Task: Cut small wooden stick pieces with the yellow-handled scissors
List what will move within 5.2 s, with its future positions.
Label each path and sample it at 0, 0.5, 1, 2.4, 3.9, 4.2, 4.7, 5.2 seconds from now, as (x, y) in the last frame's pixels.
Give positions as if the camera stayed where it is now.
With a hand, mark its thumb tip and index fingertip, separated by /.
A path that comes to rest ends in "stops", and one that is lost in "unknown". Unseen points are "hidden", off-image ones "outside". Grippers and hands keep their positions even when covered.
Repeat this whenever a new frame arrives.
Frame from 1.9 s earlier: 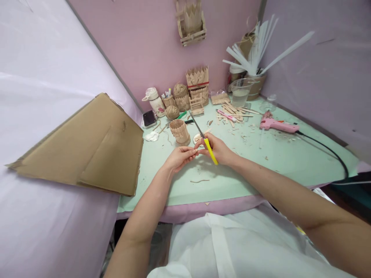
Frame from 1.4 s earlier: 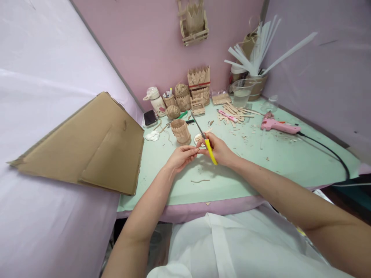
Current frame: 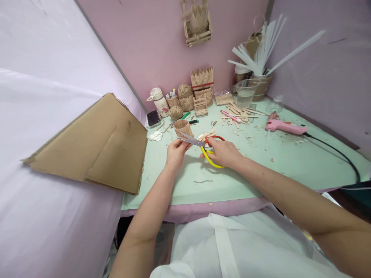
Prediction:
yellow-handled scissors: (202, 144) (204, 141) (203, 143) (202, 143) (208, 139) (204, 142) stops
small wooden stick piece: (187, 144) (189, 141) (186, 141) (187, 143) (200, 149) (190, 142) stops
left hand: (190, 140)/(189, 140) (189, 140)/(189, 141) (189, 142)/(188, 140) (189, 140)/(188, 140) (202, 148)/(201, 149) (191, 142)/(190, 141) stops

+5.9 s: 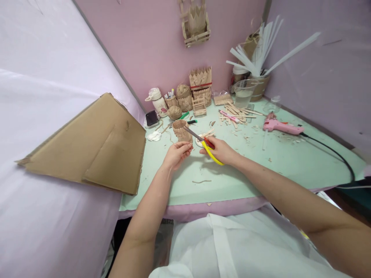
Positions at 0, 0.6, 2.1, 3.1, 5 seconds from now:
yellow-handled scissors: (202, 141) (208, 138) (215, 126) (221, 122) (236, 114)
small wooden stick piece: (190, 147) (198, 151) (195, 151) hidden hidden
left hand: (193, 145)/(191, 145) (199, 149)/(199, 152) (197, 147)/(197, 150) (200, 145)/(200, 146) (203, 135)/(206, 134)
right hand: (200, 152)/(206, 148) (200, 151)/(203, 143) (212, 135)/(214, 131) (216, 131)/(220, 131) (222, 123)/(227, 123)

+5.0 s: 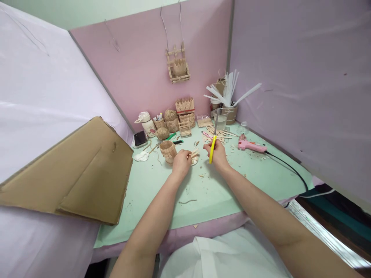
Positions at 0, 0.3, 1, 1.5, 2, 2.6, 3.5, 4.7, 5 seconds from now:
yellow-handled scissors: (214, 137) (214, 136) (212, 137) (210, 138) (201, 144) (197, 149) (186, 163) (185, 169) (185, 170)
small wooden stick piece: (193, 154) (196, 154) (194, 145) (193, 148) (191, 157) (188, 159) (178, 166) (169, 168) (171, 169)
left hand: (189, 155)/(192, 154) (192, 154)/(193, 155) (192, 149)/(193, 149) (190, 148)/(192, 149) (193, 160)/(193, 158) (189, 160)/(187, 160) (177, 160)/(176, 159) (171, 169)/(172, 167) (172, 170)/(173, 168)
right hand: (204, 144)/(208, 144) (204, 145)/(208, 144) (203, 146)/(207, 145) (201, 147)/(206, 147) (194, 156)/(198, 151) (193, 158)/(199, 157) (184, 173)/(189, 163) (185, 178)/(190, 170) (185, 179)/(189, 172)

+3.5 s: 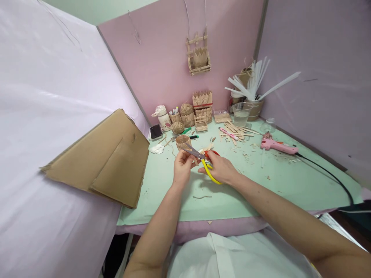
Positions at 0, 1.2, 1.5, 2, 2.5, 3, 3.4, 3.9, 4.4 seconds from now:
yellow-handled scissors: (202, 158) (201, 164) (201, 165) (201, 167) (201, 168) (205, 156) (211, 150) stops
small wooden stick piece: (194, 160) (185, 162) (187, 162) (182, 164) (176, 162) (186, 165) (199, 169) stops
left hand: (194, 155)/(193, 153) (187, 162)/(188, 161) (188, 164)/(189, 162) (185, 166)/(187, 165) (179, 164)/(180, 163) (188, 163)/(186, 163) (199, 167)/(201, 169) stops
right hand: (200, 168)/(205, 158) (200, 173)/(205, 165) (200, 173)/(205, 168) (200, 176)/(205, 170) (205, 174)/(206, 173) (199, 167)/(206, 162) (201, 165)/(208, 159) (201, 162)/(207, 158) (202, 160)/(208, 158)

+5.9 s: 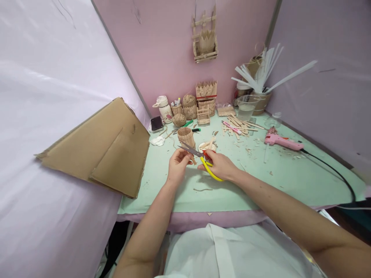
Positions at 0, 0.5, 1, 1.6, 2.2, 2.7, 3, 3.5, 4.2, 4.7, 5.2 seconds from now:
small wooden stick piece: (192, 160) (193, 160) (191, 159) (190, 159) (188, 155) stops

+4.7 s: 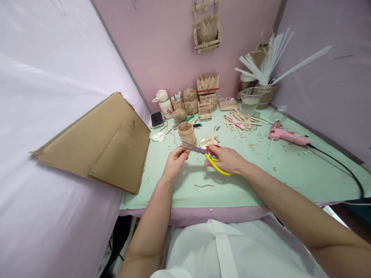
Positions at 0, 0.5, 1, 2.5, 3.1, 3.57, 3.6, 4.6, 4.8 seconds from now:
yellow-handled scissors: (205, 153) (206, 153) (214, 139) (212, 139) (219, 148) (217, 152) stops
small wooden stick piece: (187, 151) (189, 150) (195, 154) (197, 155) (202, 149) (205, 152) (205, 152) (208, 156) (208, 155)
left hand: (189, 152)/(191, 151) (191, 151)/(192, 150) (198, 155)/(196, 155) (199, 154)/(198, 154) (205, 143)/(202, 143) (208, 146)/(204, 148) (208, 146)/(204, 148) (210, 150)/(208, 151) (210, 150)/(208, 150)
right hand: (205, 162)/(211, 156) (205, 161)/(213, 158) (206, 154)/(212, 150) (205, 150)/(213, 151) (215, 157)/(225, 163) (215, 156)/(226, 168) (215, 156)/(226, 168) (213, 158)/(231, 170) (212, 158)/(230, 169)

